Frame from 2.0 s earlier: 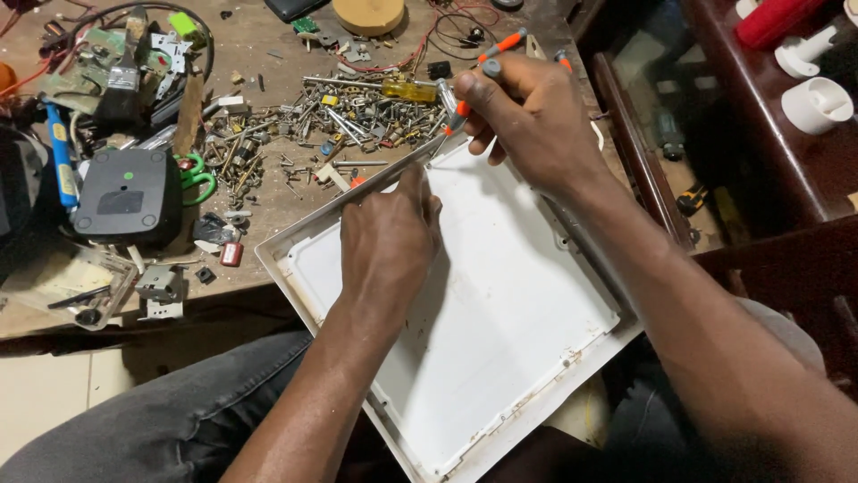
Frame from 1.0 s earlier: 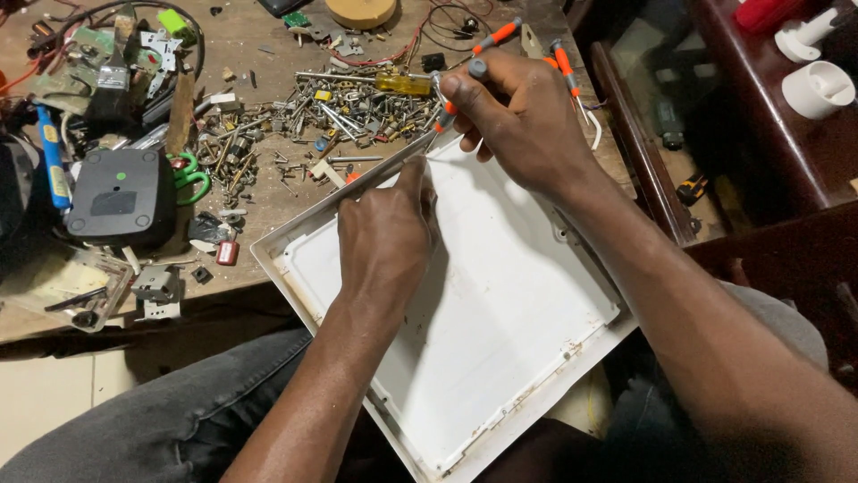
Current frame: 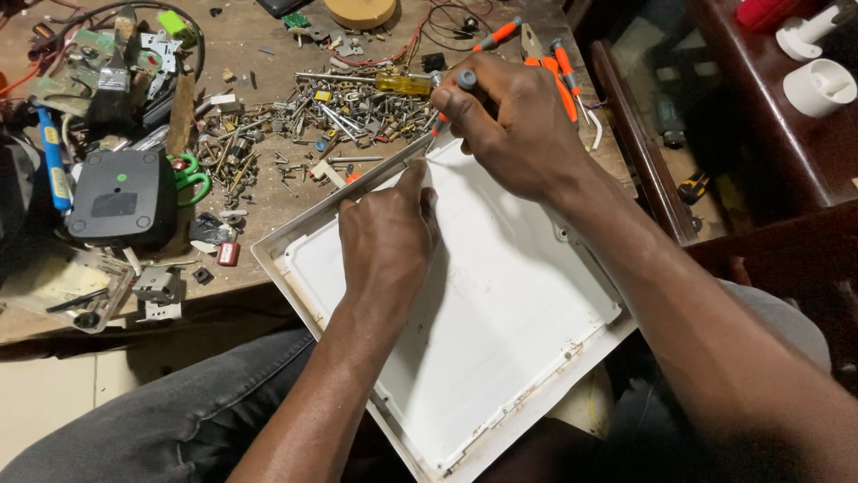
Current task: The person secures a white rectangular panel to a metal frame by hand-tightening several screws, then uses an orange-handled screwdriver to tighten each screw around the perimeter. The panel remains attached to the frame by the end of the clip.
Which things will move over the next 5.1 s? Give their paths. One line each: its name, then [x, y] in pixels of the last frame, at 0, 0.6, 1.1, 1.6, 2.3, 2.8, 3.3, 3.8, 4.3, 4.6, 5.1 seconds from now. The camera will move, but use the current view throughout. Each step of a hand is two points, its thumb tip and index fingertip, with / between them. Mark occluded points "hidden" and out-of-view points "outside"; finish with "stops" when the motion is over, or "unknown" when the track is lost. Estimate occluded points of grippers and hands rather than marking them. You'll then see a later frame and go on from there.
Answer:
white square panel with metal frame: [459, 286] [457, 288] [457, 288] [457, 287] [456, 287] [452, 287] [450, 291] [452, 289] [452, 289] [449, 284] [436, 288]
orange and grey precision screwdriver: [446, 110] [447, 113] [443, 115] [443, 116] [441, 115] [453, 116] [457, 109] [446, 110] [443, 114] [424, 109] [398, 98]
left hand: [425, 195]/[420, 164] [423, 194]/[414, 167] [427, 195]/[418, 162] [426, 191]/[415, 170] [427, 191]/[415, 171] [433, 155]/[432, 139] [422, 173]/[423, 156] [421, 150]/[430, 152] [444, 142]/[432, 119] [414, 131]/[424, 107] [404, 126]/[412, 108]
right hand: [442, 88]/[450, 112] [446, 92]/[461, 112] [444, 96]/[452, 111] [439, 99]/[448, 115] [427, 100]/[457, 118] [425, 98]/[492, 125] [434, 96]/[492, 120] [396, 107]/[486, 126] [418, 78]/[485, 109] [419, 116]/[412, 93] [394, 98]/[432, 102]

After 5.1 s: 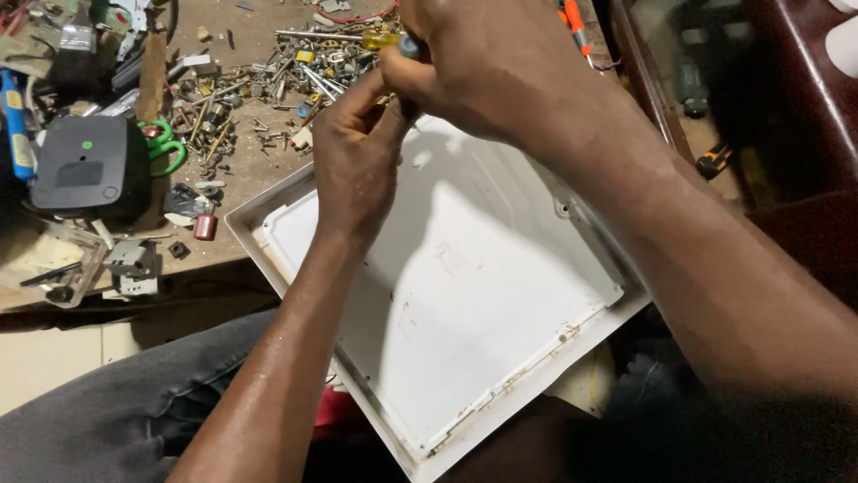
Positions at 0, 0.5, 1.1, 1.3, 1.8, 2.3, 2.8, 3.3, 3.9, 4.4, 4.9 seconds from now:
orange and grey precision screwdriver: [408, 56] [420, 56] [416, 66] [413, 61] [416, 68] [421, 63] [425, 46] [416, 120] [404, 102] [400, 104] [453, 134]
left hand: [415, 88]/[423, 69] [421, 86]/[422, 52] [427, 91]/[438, 74] [416, 94]/[432, 83] [427, 86]/[432, 68] [423, 95]/[439, 94] [377, 74]/[408, 73] [285, 37]/[385, 48] [291, 28]/[415, 45] [326, 26]/[384, 83] [355, 27]/[382, 46]
right hand: [404, 57]/[445, 60] [415, 77]/[434, 75] [415, 88]/[445, 67] [418, 77]/[450, 62] [427, 81]/[431, 71] [415, 78]/[459, 62] [399, 40]/[439, 64] [403, 123]/[367, 109] [389, 107]/[396, 112] [378, 114]/[398, 112] [455, 171]/[455, 163]

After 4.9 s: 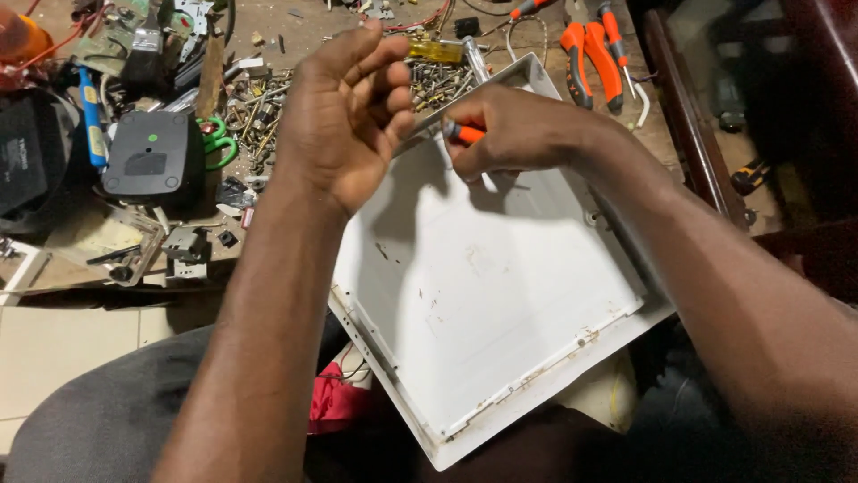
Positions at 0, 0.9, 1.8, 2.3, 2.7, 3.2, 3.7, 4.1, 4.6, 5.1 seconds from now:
white square panel with metal frame: [480, 260] [463, 256] [475, 256] [475, 255] [476, 257] [476, 259] [472, 258] [473, 259] [475, 256] [462, 257]
orange and grey precision screwdriver: [468, 134] [400, 157] [322, 199] [315, 209] [328, 184] [329, 189] [317, 194] [320, 194] [309, 199] [264, 139]
left hand: [378, 29]/[403, 47] [295, 221]/[278, 225] [302, 224]/[286, 216] [299, 224]/[283, 215] [301, 223]/[285, 217] [299, 222]/[286, 216] [295, 223]/[282, 217] [296, 225]/[282, 217] [300, 225]/[283, 218] [287, 210]/[277, 224]
right hand: [469, 171]/[469, 163] [381, 187]/[360, 180] [309, 206]/[293, 205] [303, 210]/[282, 203] [309, 197]/[291, 190] [311, 195]/[290, 191] [309, 202]/[289, 196] [320, 205]/[296, 188] [311, 212]/[298, 194] [232, 131]/[288, 162]

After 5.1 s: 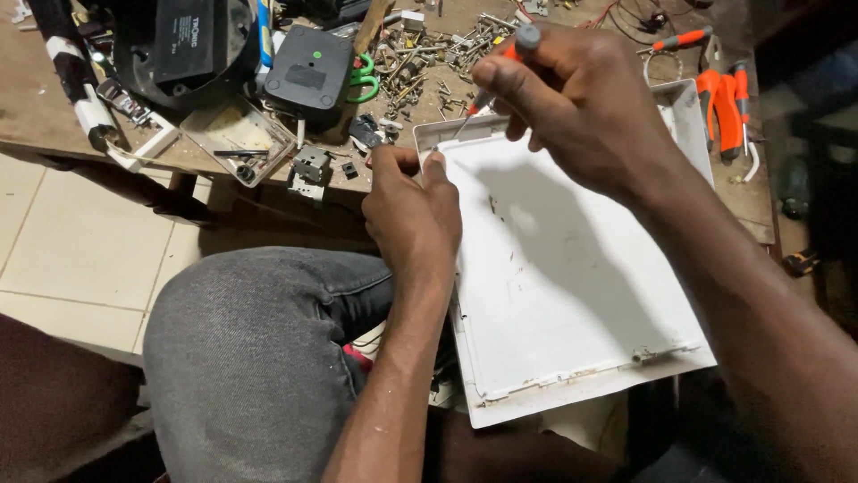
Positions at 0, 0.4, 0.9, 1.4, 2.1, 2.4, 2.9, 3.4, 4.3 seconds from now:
orange and grey precision screwdriver: [493, 81] [469, 100] [461, 115] [437, 119] [437, 125] [447, 112] [449, 112] [452, 111] [443, 119]
right hand: [477, 64]/[497, 109] [455, 98]/[465, 116] [443, 125]/[443, 121] [401, 120]/[457, 102] [439, 119]/[454, 119] [424, 121]/[478, 110] [461, 129]/[459, 117] [436, 110]/[488, 116] [428, 123]/[468, 119]

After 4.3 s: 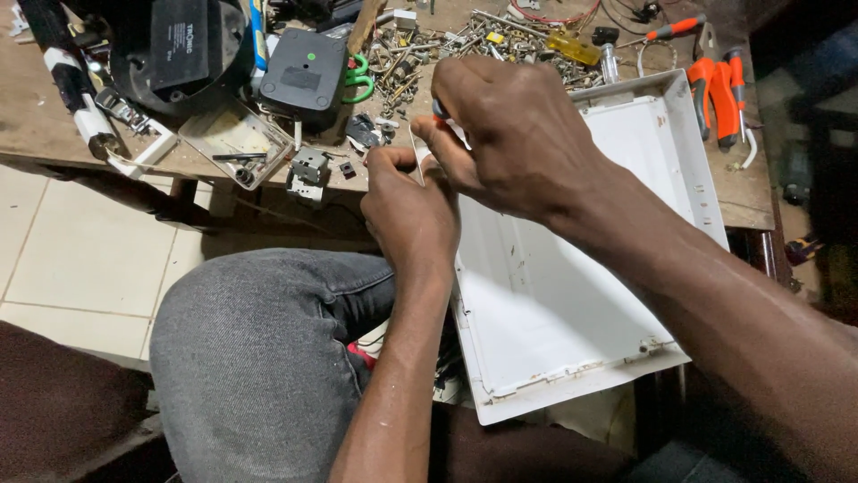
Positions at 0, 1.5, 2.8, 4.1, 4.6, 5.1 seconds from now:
white square panel with metal frame: [572, 243] [572, 151] [577, 148] [555, 153] [574, 151] [571, 157]
orange and grey precision screwdriver: [440, 117] [666, 15] [695, 218] [685, 289] [688, 290] [755, 269]
left hand: [428, 164]/[415, 163] [465, 117]/[532, 123] [628, 224]/[604, 223] [640, 278]/[614, 215] [677, 288]/[652, 312] [662, 300]/[647, 344]
right hand: [424, 120]/[464, 116] [631, 22]/[669, 49] [673, 237]/[650, 241] [672, 295]/[662, 285] [682, 297]/[660, 285] [746, 245]/[719, 267]

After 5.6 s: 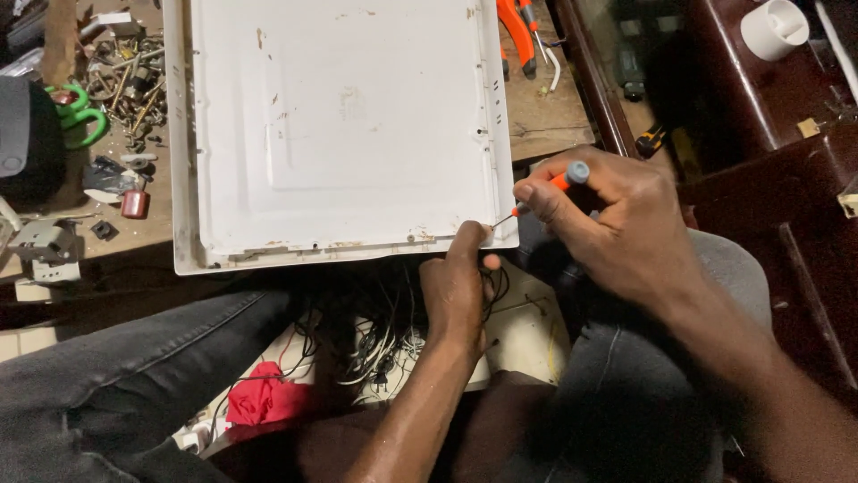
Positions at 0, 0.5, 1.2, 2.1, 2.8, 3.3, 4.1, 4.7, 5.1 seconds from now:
white square panel with metal frame: [345, 110] [343, 112] [343, 112] [346, 112] [365, 114] [372, 117] [373, 131] [375, 136] [386, 137]
orange and grey precision screwdriver: [546, 190] [541, 194] [538, 227] [523, 218] [523, 236] [530, 233] hidden hidden hidden
left hand: [483, 229]/[491, 256] [484, 237]/[489, 262] [479, 233]/[498, 258] [478, 233]/[477, 280] [491, 232]/[520, 261] [502, 236]/[529, 267] [500, 229]/[529, 282] [519, 226]/[541, 279] [504, 232]/[537, 269]
right hand: [527, 185]/[530, 189] [519, 194]/[525, 193] [532, 253]/[557, 229] [539, 222]/[563, 238] [529, 241]/[536, 264] [543, 239]/[555, 247] [560, 251]/[565, 247] [561, 252]/[559, 243] [557, 245]/[543, 234]

